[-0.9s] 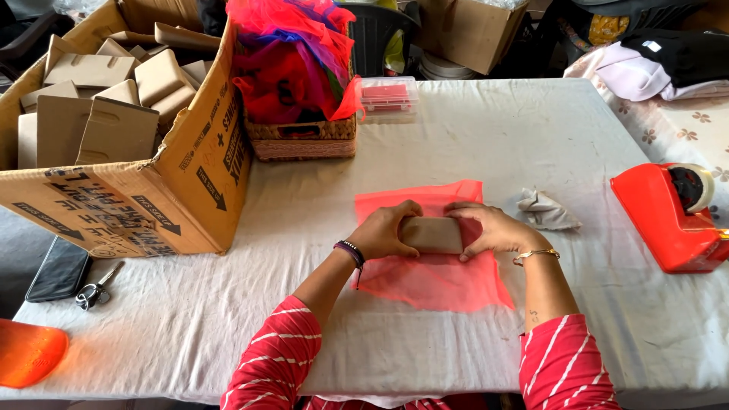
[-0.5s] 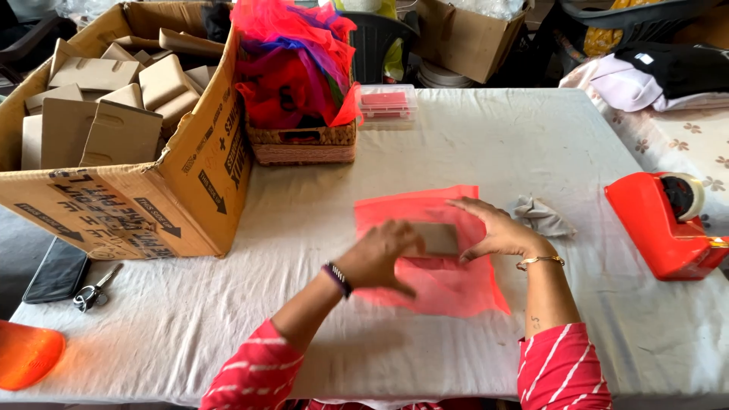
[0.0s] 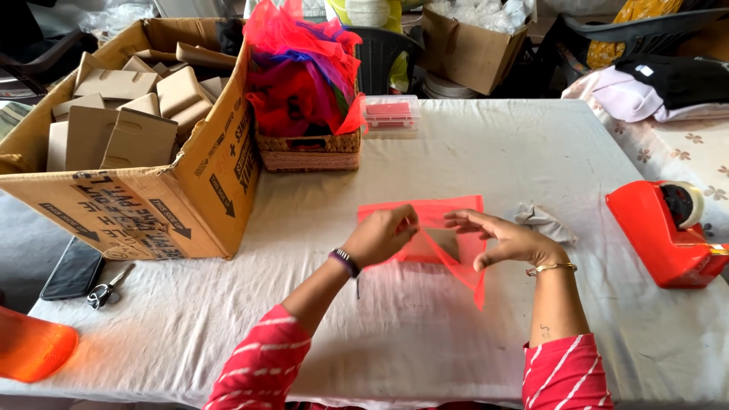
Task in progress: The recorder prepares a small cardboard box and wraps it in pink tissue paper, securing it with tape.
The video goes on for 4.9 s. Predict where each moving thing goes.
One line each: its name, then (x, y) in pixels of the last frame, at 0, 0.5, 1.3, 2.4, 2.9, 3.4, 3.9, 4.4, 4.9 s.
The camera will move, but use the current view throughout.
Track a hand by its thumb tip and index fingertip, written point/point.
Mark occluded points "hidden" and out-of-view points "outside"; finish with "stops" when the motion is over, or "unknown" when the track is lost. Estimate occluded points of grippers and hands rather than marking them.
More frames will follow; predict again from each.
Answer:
sheer pink tissue sheet: (427, 241) (426, 234) (427, 232) (433, 230) (433, 234) (432, 235) (440, 239) (448, 268) (442, 272)
left hand: (415, 230)/(411, 224) (414, 218)/(410, 215) (413, 220)/(410, 218) (417, 221)/(415, 218) (421, 223)/(418, 221) (399, 215)/(397, 194) (407, 196)/(407, 187) (423, 300)/(428, 271) (399, 234)/(402, 231)
right hand: (470, 271)/(445, 218) (473, 279)/(460, 251) (473, 272)/(473, 204) (498, 246)/(492, 234) (448, 231)/(444, 224) (453, 223)/(453, 207) (493, 204)/(496, 199) (493, 209)/(499, 201) (466, 242)/(468, 188)

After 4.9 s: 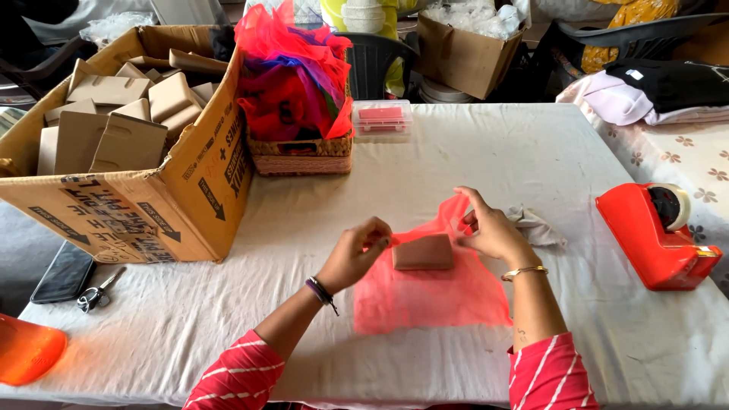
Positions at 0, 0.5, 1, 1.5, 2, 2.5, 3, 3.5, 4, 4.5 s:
sheer pink tissue sheet: (431, 277) (421, 265) (419, 264) (421, 238) (423, 238) (422, 233) (422, 236) (422, 239) (419, 242) (420, 233)
left hand: (386, 239)/(389, 236) (381, 205)/(386, 184) (361, 344)/(375, 301) (373, 233)/(374, 234) (369, 226)/(370, 215) (439, 290)/(433, 240) (435, 278)/(427, 236) (431, 281)/(424, 241) (418, 274)/(414, 238) (416, 215)/(415, 196)
right hand: (455, 246)/(457, 192) (470, 220)/(470, 209) (489, 310)/(465, 273) (485, 242)/(478, 240) (468, 268)/(469, 212) (494, 248)/(492, 208) (498, 260)/(498, 238) (505, 241)/(509, 230) (437, 283)/(436, 239) (433, 283)/(433, 239)

